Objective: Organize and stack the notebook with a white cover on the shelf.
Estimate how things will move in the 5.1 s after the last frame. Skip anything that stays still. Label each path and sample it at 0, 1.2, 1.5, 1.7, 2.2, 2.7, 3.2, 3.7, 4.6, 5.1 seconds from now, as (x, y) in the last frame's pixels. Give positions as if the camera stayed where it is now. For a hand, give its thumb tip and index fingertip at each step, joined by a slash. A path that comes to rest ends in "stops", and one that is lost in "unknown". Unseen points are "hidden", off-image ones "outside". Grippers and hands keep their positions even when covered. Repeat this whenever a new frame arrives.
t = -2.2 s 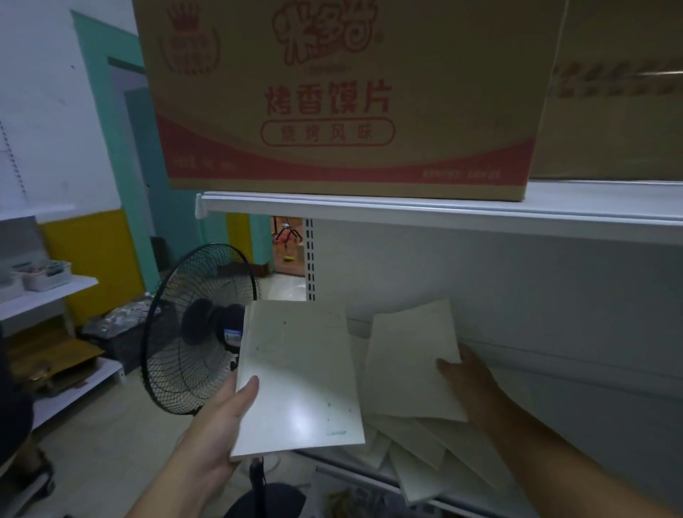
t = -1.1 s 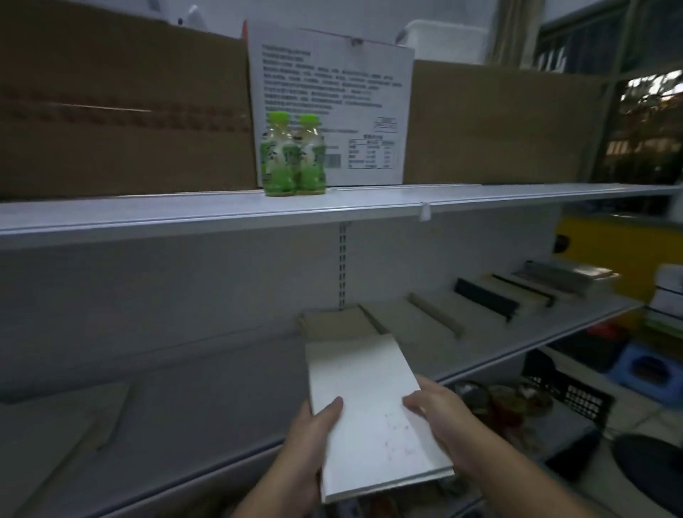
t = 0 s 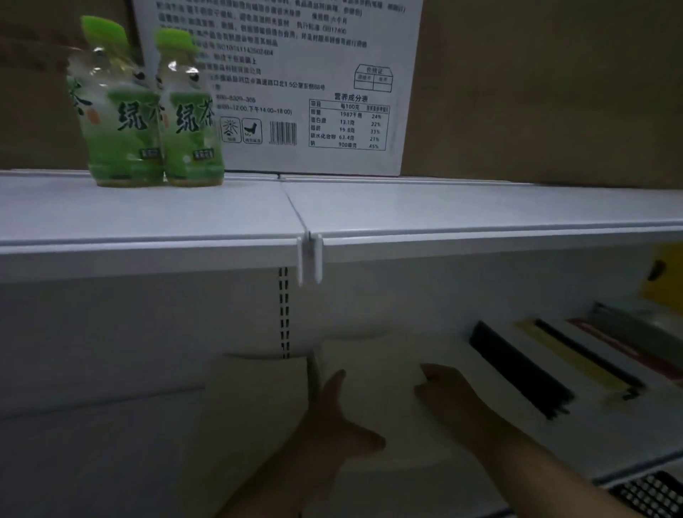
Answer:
stack of white notebooks: (382, 397) (365, 400) (367, 393) stops
white notebook: (382, 397) (370, 404) hidden hidden hidden hidden hidden hidden hidden hidden
left hand: (389, 458)/(349, 374) (344, 413)/(335, 372) (8, 465)/(10, 422) outside outside outside outside outside outside outside
right hand: (420, 393)/(403, 382) (387, 385)/(380, 390) (263, 384)/(255, 362) outside outside outside outside outside outside outside

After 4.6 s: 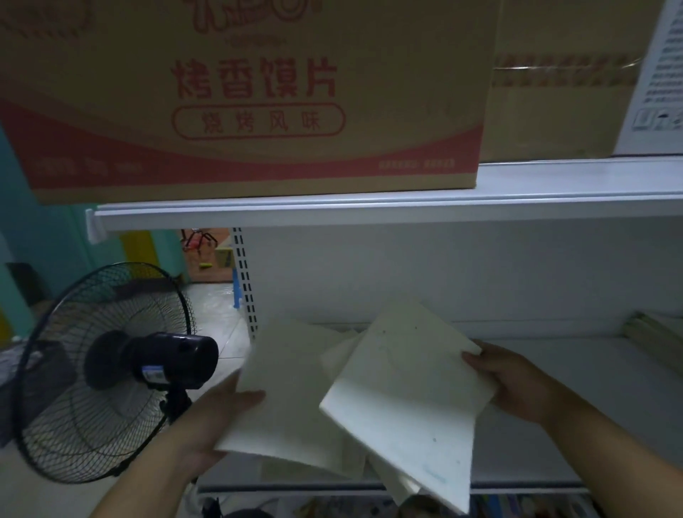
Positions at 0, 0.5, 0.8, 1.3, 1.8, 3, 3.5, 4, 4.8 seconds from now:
stack of white notebooks: (290, 397) (357, 408) (344, 381) (639, 481) outside outside outside outside hidden
white notebook: (411, 401) (443, 380) (527, 429) outside outside outside outside outside hidden
left hand: (277, 401)/(280, 371) (323, 411)/(329, 372) (317, 366)/(323, 350) (624, 444)/(611, 426) outside outside outside outside (618, 452)/(544, 418)
right hand: (454, 358)/(438, 351) (436, 337)/(425, 335) (550, 348)/(537, 350) outside outside outside outside outside (682, 443)/(619, 399)

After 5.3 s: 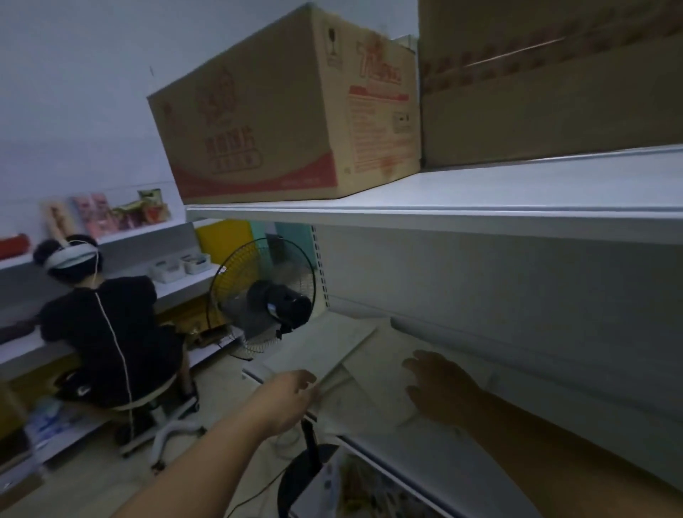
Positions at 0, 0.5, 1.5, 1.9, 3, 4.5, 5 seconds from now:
stack of white notebooks: (320, 344) (317, 356) (329, 360) (327, 379) (317, 351) (365, 373) outside
white notebook: (386, 368) (401, 373) (408, 383) (341, 387) (330, 359) hidden hidden
white notebook: hidden hidden hidden hidden (370, 298) (374, 375) outside
left hand: (320, 385)/(315, 376) (303, 368)/(290, 341) (308, 355)/(315, 349) (308, 371)/(315, 354) (303, 365)/(310, 346) (352, 394)/(363, 350) outside
right hand: (405, 383)/(403, 356) (405, 367)/(449, 357) (414, 360)/(445, 357) (356, 334)/(357, 322) (384, 304)/(392, 291) (406, 380)/(401, 374) unknown

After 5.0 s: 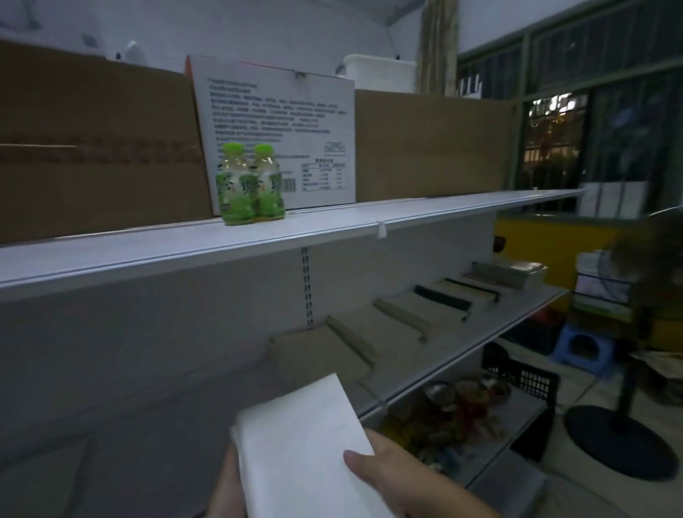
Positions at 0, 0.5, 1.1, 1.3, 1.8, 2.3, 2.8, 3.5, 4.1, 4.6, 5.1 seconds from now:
stack of white notebooks: (304, 454) (404, 374) (436, 322) (441, 308) (427, 297) (427, 296) (431, 291) hidden hidden hidden hidden
white notebook: (304, 454) (404, 381) (436, 327) (439, 314) (421, 306) (420, 306) hidden hidden hidden hidden hidden
left hand: (317, 484)/(298, 453) (354, 372)/(370, 373) (402, 315)/(400, 324) (428, 311)/(423, 317) (423, 299)/(418, 302) (413, 303)/(418, 303) (322, 302)/(302, 298) outside outside outside outside

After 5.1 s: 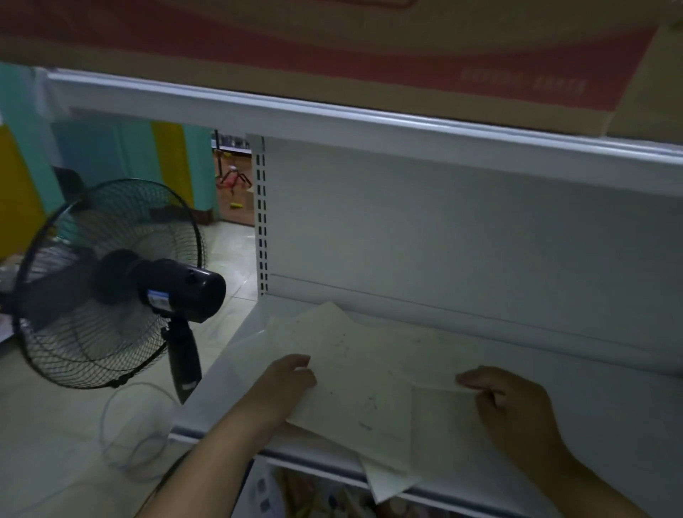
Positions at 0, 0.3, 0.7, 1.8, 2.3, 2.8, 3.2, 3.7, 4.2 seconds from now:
stack of white notebooks: (352, 395) (365, 390) (352, 382) (357, 379) (347, 380) (354, 410) (355, 401) (481, 414) outside
white notebook: (438, 443) (438, 443) (438, 443) (477, 423) (430, 450) (356, 409) (359, 400) (509, 421) outside
left hand: (315, 371)/(316, 355) (337, 370)/(324, 364) (336, 390)/(329, 373) (318, 384)/(320, 371) (325, 376)/(323, 365) (329, 378)/(323, 370) (326, 374)/(320, 377) unknown
right hand: (482, 393)/(453, 383) (422, 372)/(417, 388) (405, 378)/(404, 370) (498, 371)/(501, 358) (450, 372)/(445, 357) (395, 367)/(413, 336) (398, 390)/(399, 365) (514, 428)/(505, 413) outside

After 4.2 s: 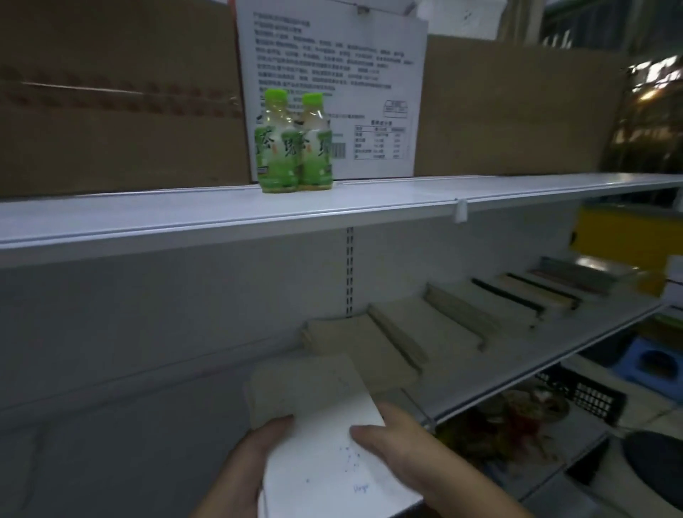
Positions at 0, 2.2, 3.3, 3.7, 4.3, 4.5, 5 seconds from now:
stack of white notebooks: (326, 443) (424, 320) hidden hidden hidden hidden hidden
white notebook: (326, 443) (437, 313) hidden hidden hidden hidden hidden
left hand: (301, 414)/(324, 414) (439, 345)/(421, 321) outside outside outside outside outside
right hand: (345, 428)/(340, 410) (441, 319)/(440, 329) outside outside/(33, 416) outside/(11, 419) outside/(11, 401) outside

